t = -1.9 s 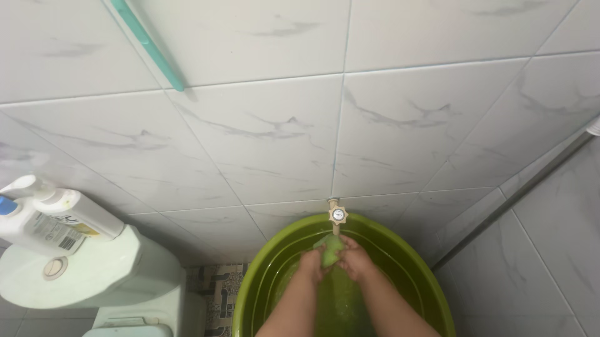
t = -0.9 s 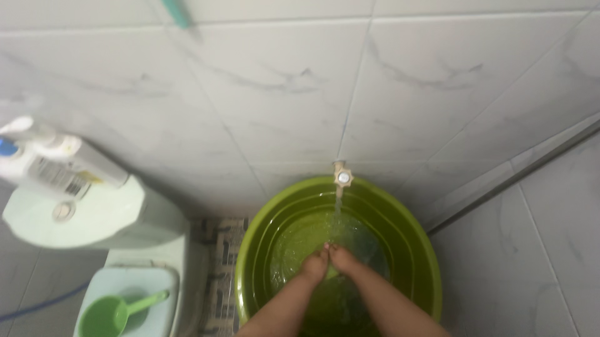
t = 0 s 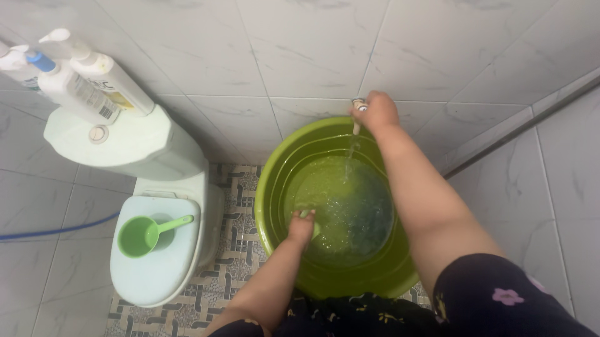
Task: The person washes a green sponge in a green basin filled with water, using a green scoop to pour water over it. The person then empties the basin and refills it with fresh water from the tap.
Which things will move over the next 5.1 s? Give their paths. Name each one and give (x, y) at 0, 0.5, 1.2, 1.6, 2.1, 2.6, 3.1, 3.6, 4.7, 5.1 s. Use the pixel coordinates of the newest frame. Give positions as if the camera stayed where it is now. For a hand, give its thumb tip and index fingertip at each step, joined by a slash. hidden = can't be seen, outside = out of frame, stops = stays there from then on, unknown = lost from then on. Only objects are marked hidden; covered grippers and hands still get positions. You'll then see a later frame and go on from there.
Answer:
light green sponge: (310, 225) (325, 223) (417, 252) (410, 245) (408, 251) (397, 254) (405, 230) (412, 230) (403, 219) (416, 240)
large olive-green plastic basin: (345, 209) (345, 209) (345, 195) (342, 196) (338, 200) (337, 203) (332, 220) (325, 218) (316, 225) (330, 225)
left hand: (313, 211)/(301, 209) (319, 216)/(311, 212) (279, 235)/(253, 219) (271, 230)/(261, 227) (263, 234)/(253, 232) (267, 240)/(256, 238) (262, 239)/(253, 228) (258, 212)/(246, 208) (238, 234)/(229, 233) (251, 222)/(242, 219)
right hand: (350, 112)/(367, 107) (337, 209)/(342, 205) (420, 248)/(430, 246) (413, 248)/(420, 240) (410, 252)/(420, 241) (400, 258)/(407, 249) (403, 227)/(413, 220) (411, 229)/(418, 223) (406, 225)/(414, 219) (417, 243)/(426, 237)

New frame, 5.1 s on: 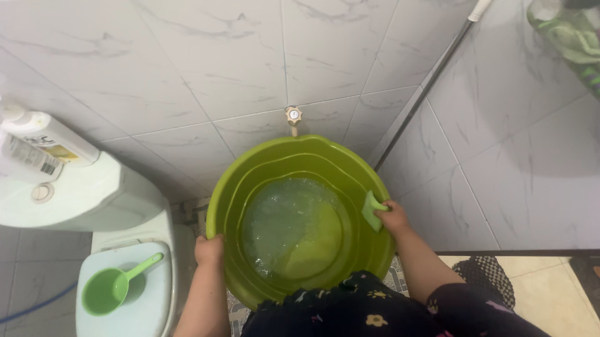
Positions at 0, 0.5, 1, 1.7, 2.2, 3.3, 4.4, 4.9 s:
light green sponge: (373, 210) (366, 195) (364, 212) (363, 224) (357, 219) (371, 219) (370, 220) (367, 210)
large olive-green plastic basin: (300, 224) (297, 219) (291, 226) (292, 231) (285, 229) (299, 238) (296, 237) (294, 229)
left hand: (221, 236)/(212, 237) (218, 243)/(211, 244) (209, 242)/(202, 242) (211, 243)/(204, 241) (200, 224)/(192, 221) (211, 243)/(203, 241) stops
right hand: (375, 211)/(381, 204) (367, 197)/(373, 191) (366, 214)/(373, 205) (364, 227)/(372, 218) (360, 220)/(367, 212) (373, 221)/(379, 211) (373, 221)/(380, 212) (368, 212)/(376, 202)

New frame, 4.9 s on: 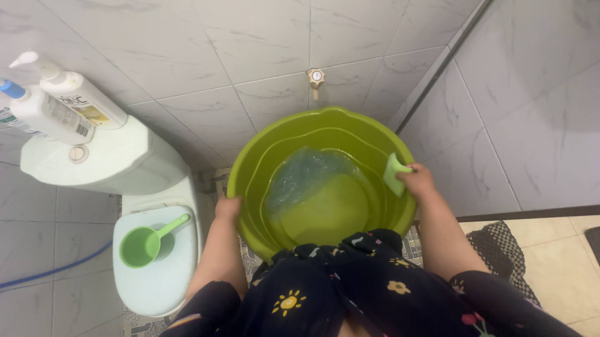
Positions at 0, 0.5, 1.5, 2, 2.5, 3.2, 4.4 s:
light green sponge: (395, 174) (395, 176) (389, 172) (390, 174) (385, 177) (379, 161) (363, 169)
large olive-green plastic basin: (322, 190) (322, 197) (325, 184) (325, 181) (321, 183) (319, 180) (323, 170)
left hand: (239, 198)/(230, 198) (242, 201)/(231, 202) (253, 191)/(242, 195) (253, 195)/(244, 198) (251, 203)/(238, 206) (254, 210)/(237, 213) (266, 203)/(235, 190)
right hand: (396, 175)/(404, 167) (397, 176)/(403, 168) (390, 175)/(397, 168) (391, 177)/(397, 170) (386, 179)/(394, 171) (382, 167)/(388, 158) (370, 176)/(372, 168)

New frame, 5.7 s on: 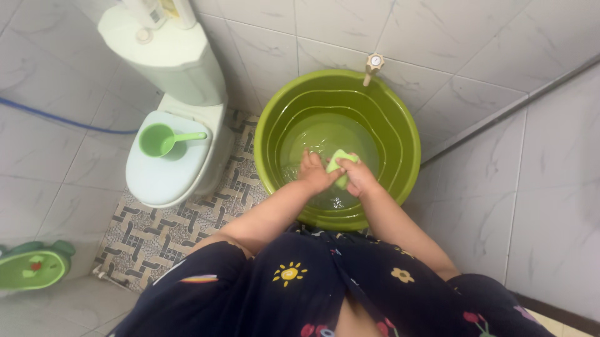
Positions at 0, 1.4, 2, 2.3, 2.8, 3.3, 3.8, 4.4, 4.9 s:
light green sponge: (340, 166) (352, 164) (352, 163) (279, 154) (161, 205) (147, 207) (199, 179) (233, 178) (237, 163)
green plastic water scoop: (158, 140) (158, 140) (158, 140) (158, 140) (158, 140) (158, 150) (346, 129) (323, 190) (327, 150)
left hand: (342, 169)/(319, 155) (232, 183)/(217, 168) (239, 185)/(230, 176) (234, 183)/(233, 177) (156, 206)/(157, 200) (142, 208)/(128, 200) (196, 180)/(198, 173) (230, 181)/(230, 173) (235, 167)/(235, 156)
right hand: (340, 159)/(342, 153) (343, 160)/(354, 158) (343, 167)/(357, 158) (276, 167)/(286, 136) (186, 160)/(185, 141) (191, 164)/(194, 158) (333, 179)/(341, 176) (317, 215)/(319, 211) (314, 189)/(320, 185)

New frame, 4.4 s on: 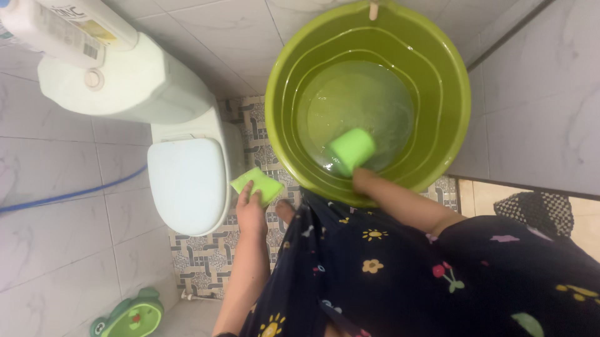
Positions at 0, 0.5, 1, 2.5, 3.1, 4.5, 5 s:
light green sponge: (258, 186) (255, 171) (273, 157) (317, 129) (323, 86) hidden hidden
green plastic water scoop: (352, 151) (345, 112) (354, 93) (341, 108) (345, 82) (354, 80) (354, 73)
left hand: (257, 192)/(252, 181) (255, 177)/(249, 164) (272, 162)/(268, 147) (321, 112)/(322, 112) (337, 77)/(336, 82) (348, 55)/(350, 66) (348, 45)/(344, 61)
right hand: (356, 178)/(355, 173) (346, 159)/(350, 152) (356, 143)/(359, 136) (360, 165)/(360, 154) outside (352, 42)/(349, 46) (357, 45)/(352, 48)

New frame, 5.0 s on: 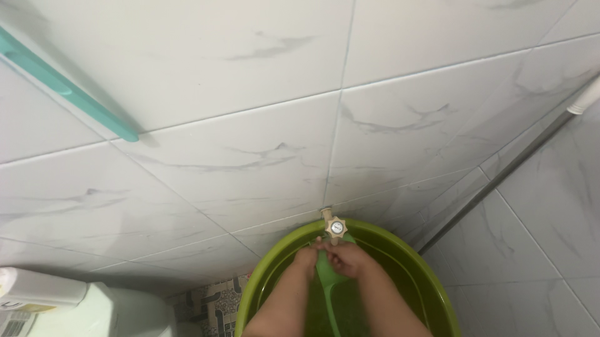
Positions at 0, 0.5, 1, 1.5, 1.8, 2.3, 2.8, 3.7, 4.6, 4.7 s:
light green sponge: hidden hidden hidden hidden hidden hidden hidden (318, 234) (288, 273) (294, 275)
green plastic water scoop: (330, 267) (340, 263) (319, 272) (323, 272) (331, 281) (342, 283) (329, 264) (352, 258) (325, 264) (322, 262)
left hand: (319, 239)/(318, 248) (334, 241)/(331, 249) (300, 254)/(308, 265) (296, 257)/(305, 263) (303, 262)/(300, 269) (333, 277)/(335, 275) (296, 255)/(304, 260) (341, 245)/(326, 241) (314, 302)/(293, 285) (315, 311)/(297, 287)
right hand: (327, 244)/(324, 247) (352, 251)/(359, 236) (321, 249)/(323, 245) (330, 244)/(327, 243) (346, 244)/(341, 250) (327, 243)/(328, 251) (338, 251)/(329, 253) (374, 260)/(362, 254) (341, 253)/(332, 253) (341, 249)/(330, 250)

